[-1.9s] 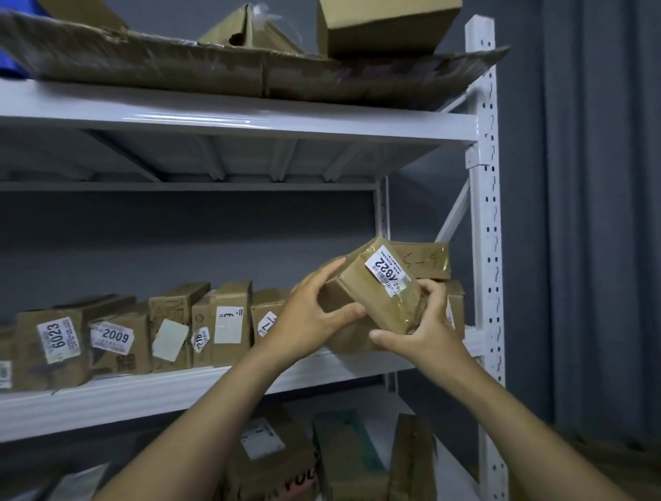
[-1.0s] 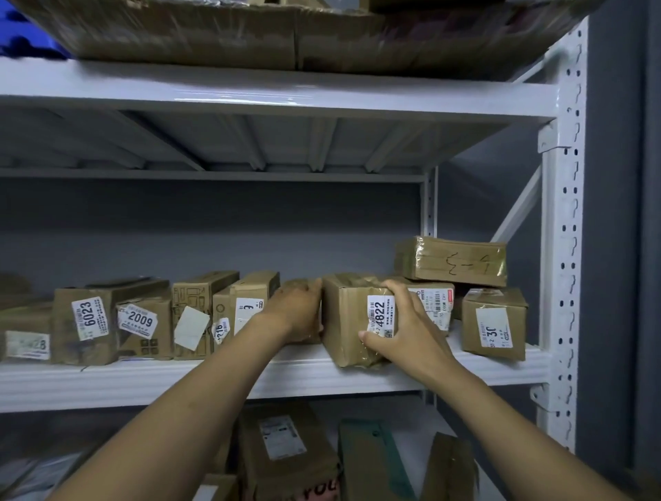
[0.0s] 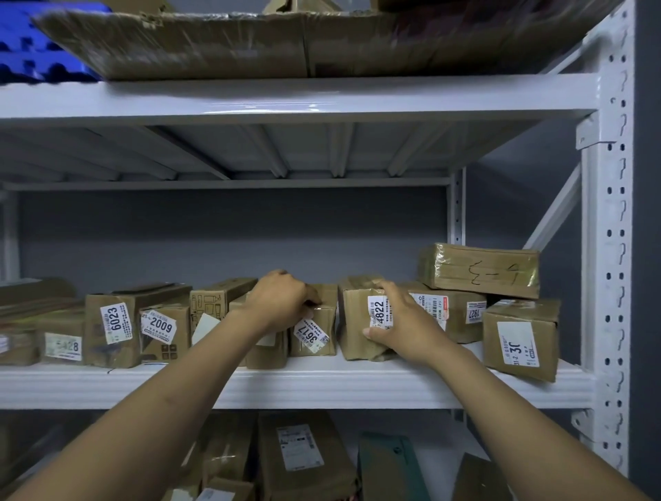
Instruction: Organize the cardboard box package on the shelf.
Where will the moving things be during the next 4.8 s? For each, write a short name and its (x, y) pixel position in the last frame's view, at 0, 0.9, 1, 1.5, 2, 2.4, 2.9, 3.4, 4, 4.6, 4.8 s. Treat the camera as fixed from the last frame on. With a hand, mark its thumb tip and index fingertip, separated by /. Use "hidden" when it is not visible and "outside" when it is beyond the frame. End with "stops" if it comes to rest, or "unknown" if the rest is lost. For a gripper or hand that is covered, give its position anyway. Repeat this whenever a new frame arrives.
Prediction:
large cardboard box with pale sticker and handwriting: (480, 271) (480, 271) (480, 271) (503, 271) (497, 256) (473, 209) (455, 234) (476, 268) (500, 262) (470, 254) (481, 242)
cardboard box labeled 30: (522, 338) (522, 338) (533, 348) (550, 337) (573, 334) (544, 344) stops
left hand: (313, 302)/(323, 294) (401, 302)/(399, 266) (426, 306)/(426, 273) (480, 301)/(475, 239) (485, 281)/(466, 237) (443, 226)/(412, 192) (382, 221)/(371, 205) (418, 309)/(402, 225) (434, 307)/(430, 209) (393, 266)/(381, 216) (395, 316)/(386, 270)
right hand: (363, 329)/(374, 283) (430, 310)/(433, 274) (467, 313)/(469, 284) (520, 342)/(516, 309) (530, 339)/(526, 310) (521, 257)/(554, 233) (503, 221)/(546, 195) (545, 237)/(568, 218) (561, 290)/(599, 242) (483, 272)/(538, 232) (485, 246)/(538, 247)

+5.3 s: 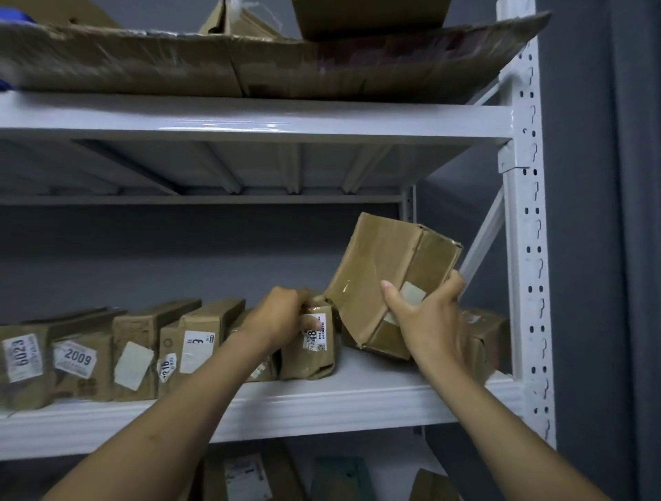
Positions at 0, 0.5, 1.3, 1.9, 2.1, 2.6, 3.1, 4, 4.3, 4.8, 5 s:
small cardboard box labeled 4822: (309, 343) (309, 344) (298, 334) stops
large cardboard box with pale sticker and handwriting: (393, 286) (360, 314) (366, 325) (350, 306) stops
cardboard box labeled 30: (480, 343) (480, 343) (455, 355) (466, 348) (455, 338) (415, 336) (129, 406) outside outside (8, 324) (20, 325)
left hand: (320, 324)/(315, 310) (318, 322)/(313, 312) (369, 318)/(370, 267) (499, 372)/(444, 313) (505, 368)/(429, 303) (507, 396)/(423, 282) outside outside outside outside outside
right hand: (385, 282)/(444, 271) (338, 336)/(393, 264) (436, 347)/(437, 316) (495, 359)/(480, 324) (496, 351)/(490, 315) (483, 399)/(477, 275) outside/(4, 295) outside outside outside outside

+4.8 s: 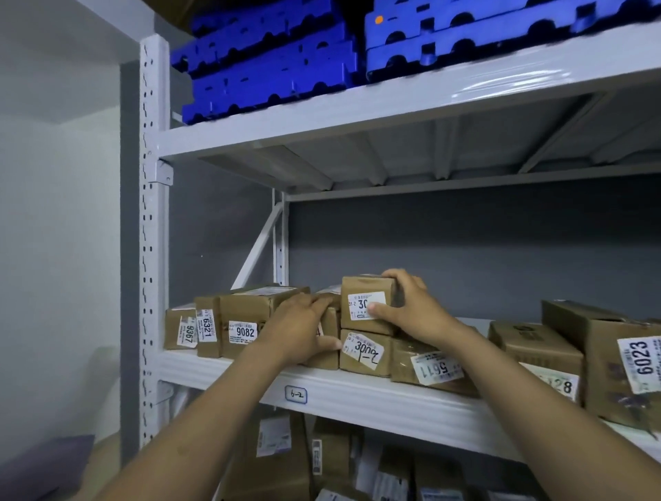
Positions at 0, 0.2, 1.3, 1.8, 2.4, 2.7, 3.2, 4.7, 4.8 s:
cardboard box labeled 30: (369, 304) (371, 305) (355, 295) stops
left hand: (344, 342)/(337, 294) (335, 334)/(331, 299) (536, 309)/(511, 265) outside outside outside outside unknown
right hand: (368, 305)/(378, 274) (366, 303)/(373, 277) (609, 334)/(590, 300) outside outside outside outside unknown

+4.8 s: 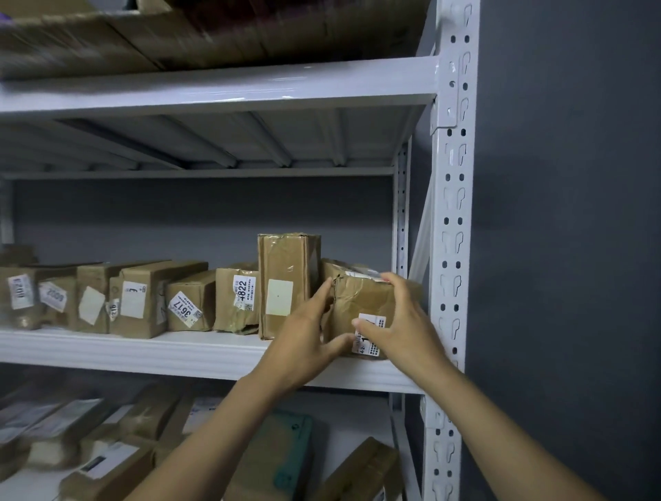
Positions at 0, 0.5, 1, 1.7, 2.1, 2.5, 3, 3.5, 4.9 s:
large cardboard box with pale sticker and handwriting: (288, 284) (288, 284) (288, 284) (288, 284) (286, 287) (280, 286) (281, 286) (279, 283) (301, 220)
cardboard box labeled 1927: (359, 310) (343, 294) (128, 315) (139, 229) (200, 249) (194, 249) stops
left hand: (358, 335)/(339, 271) (385, 351)/(312, 253) (92, 417)/outside (149, 260)/(62, 183) (211, 273)/(165, 212) (205, 263)/(155, 211) (206, 273)/(180, 226) (308, 287)/(310, 263) (315, 223)/(280, 173)
right hand: (355, 319)/(381, 271) (348, 312)/(382, 256) (125, 316)/(177, 275) (225, 255)/(245, 220) (252, 269)/(323, 233) (241, 282)/(306, 238) (244, 290)/(304, 248) (343, 298)/(356, 278) (330, 280)/(338, 273)

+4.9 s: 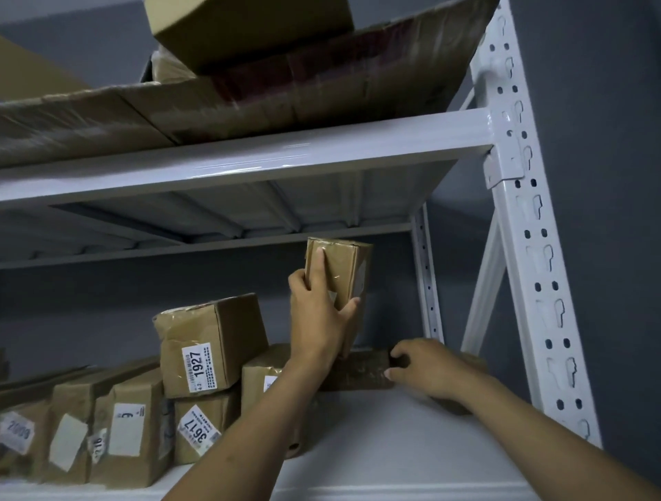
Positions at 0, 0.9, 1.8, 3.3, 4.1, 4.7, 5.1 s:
large cardboard box with pale sticker and handwriting: (337, 294) (313, 290) (327, 294) outside outside outside outside
cardboard box labeled 3004: (359, 370) (350, 377) (365, 394) outside outside outside outside
left hand: (356, 298)/(313, 244) (328, 295)/(297, 244) (333, 299)/(296, 245) outside outside outside outside
right hand: (382, 368)/(386, 355) (350, 342)/(347, 339) (355, 372)/(370, 378) outside outside outside outside

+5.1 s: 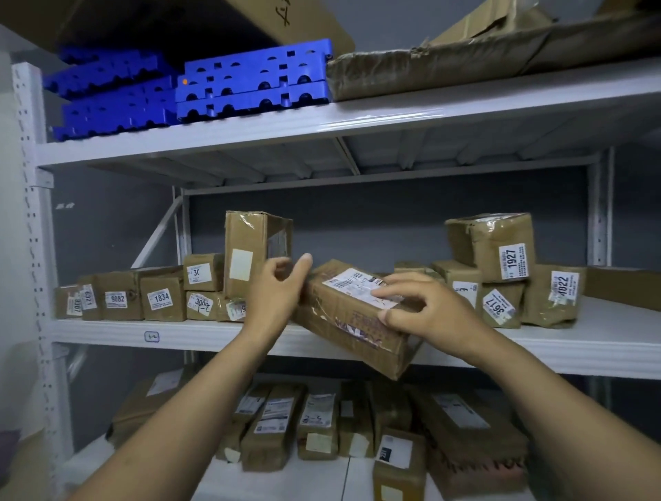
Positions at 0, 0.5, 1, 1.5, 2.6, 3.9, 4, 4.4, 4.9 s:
cardboard box labeled 3004: (356, 315) (543, 371) outside outside outside (652, 246) (652, 246) (655, 245) (660, 246)
long slim cardboard box with white label: (553, 281) (553, 281) (553, 281) (553, 281) (553, 281) (545, 279) (548, 279) (548, 279) (584, 258)
left hand: (305, 254)/(292, 256) (554, 380)/(460, 294) outside outside (616, 262)/(603, 236) (554, 280)/(506, 264) (562, 280)/(511, 270) (560, 286)/(517, 272) (591, 265)/(551, 235)
right hand: (375, 313)/(369, 291) (599, 368)/(594, 304) outside outside outside (642, 234)/(659, 221) stops

